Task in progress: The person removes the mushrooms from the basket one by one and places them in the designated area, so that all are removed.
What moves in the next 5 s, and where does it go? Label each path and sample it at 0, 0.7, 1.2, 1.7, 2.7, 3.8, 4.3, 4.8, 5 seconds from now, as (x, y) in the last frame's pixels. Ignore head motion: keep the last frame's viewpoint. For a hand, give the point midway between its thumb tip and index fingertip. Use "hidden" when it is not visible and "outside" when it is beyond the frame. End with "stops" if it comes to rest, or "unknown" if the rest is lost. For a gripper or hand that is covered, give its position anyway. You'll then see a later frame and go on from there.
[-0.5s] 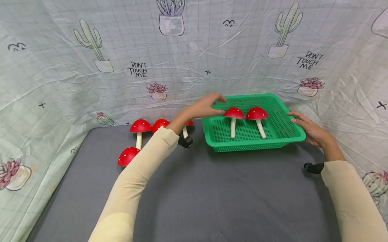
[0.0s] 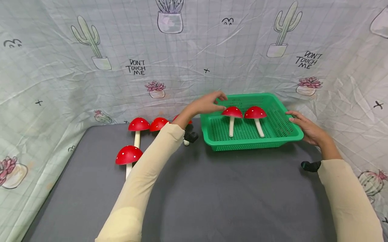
red-capped toy mushroom: (232, 116) (232, 116) (232, 116) (232, 116) (231, 117) (234, 121) (236, 113) (233, 109) (232, 107)
left hand: (225, 104) (229, 101) (233, 101) (236, 104) (234, 110) (237, 116) (240, 110) (238, 104) (236, 102)

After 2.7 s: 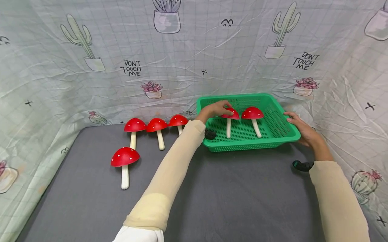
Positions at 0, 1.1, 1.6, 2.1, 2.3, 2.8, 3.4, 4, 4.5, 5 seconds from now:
red-capped toy mushroom: (229, 118) (232, 122) (235, 114) (232, 109) (231, 108) (224, 109) (207, 115) (188, 125) (173, 132) (163, 136)
left hand: (232, 111) (235, 117) (238, 111) (236, 105) (234, 103) (227, 103) (210, 109) (191, 120) (175, 127) (165, 131)

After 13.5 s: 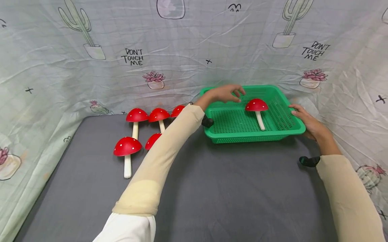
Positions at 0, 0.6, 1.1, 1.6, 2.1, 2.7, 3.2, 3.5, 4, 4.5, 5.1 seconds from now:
red-capped toy mushroom: (257, 110) (257, 110) (257, 110) (257, 110) (259, 113) (256, 116) (255, 109) (250, 103) (249, 101) (246, 100) (243, 100)
left hand: (243, 98) (245, 103) (249, 105) (255, 103) (259, 106) (256, 109) (257, 102) (253, 95) (250, 94) (248, 92) (245, 92)

